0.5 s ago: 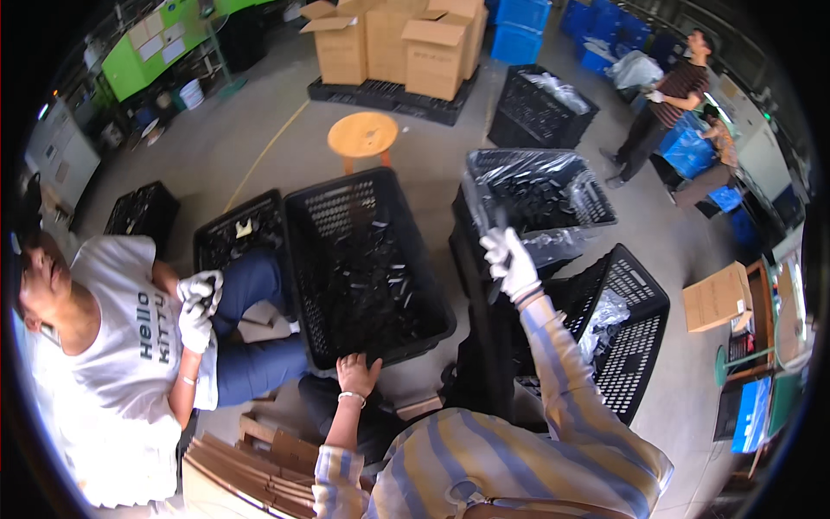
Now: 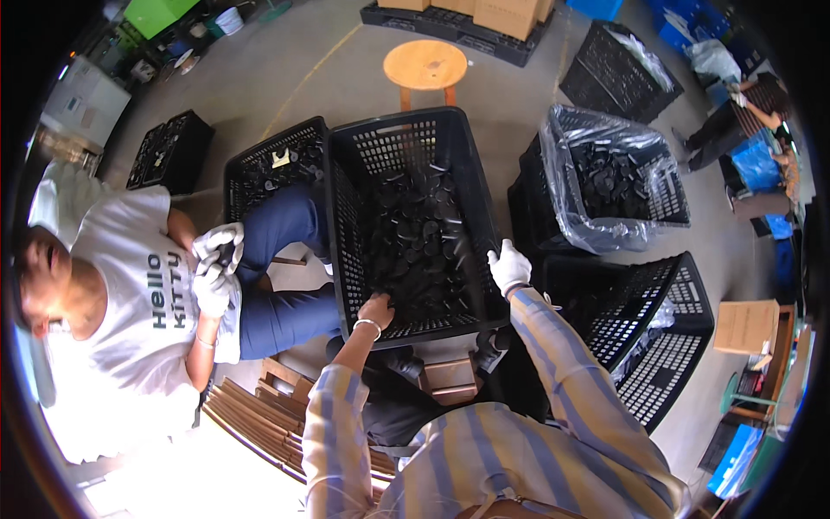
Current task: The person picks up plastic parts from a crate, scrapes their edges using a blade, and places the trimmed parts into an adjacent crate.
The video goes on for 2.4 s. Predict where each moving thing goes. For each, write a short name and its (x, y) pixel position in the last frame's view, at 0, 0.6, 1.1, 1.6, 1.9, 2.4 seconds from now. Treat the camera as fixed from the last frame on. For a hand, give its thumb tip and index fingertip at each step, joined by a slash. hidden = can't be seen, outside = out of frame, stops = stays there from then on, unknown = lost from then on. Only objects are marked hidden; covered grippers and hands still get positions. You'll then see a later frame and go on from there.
black plastic part with a round end: hidden (406, 278) (413, 313) (440, 322) (446, 345) (453, 341)
left hand: (396, 311)/(390, 301) (406, 274)/(402, 265) (391, 321)/(394, 297) (420, 335)/(428, 324) (428, 354)/(434, 339) (438, 358)/(436, 335)
right hand: (489, 254)/(504, 249) (488, 258)/(501, 257) (462, 279)/(458, 269) (457, 334)/(449, 309) (472, 345)/(455, 332) (470, 342)/(462, 305)

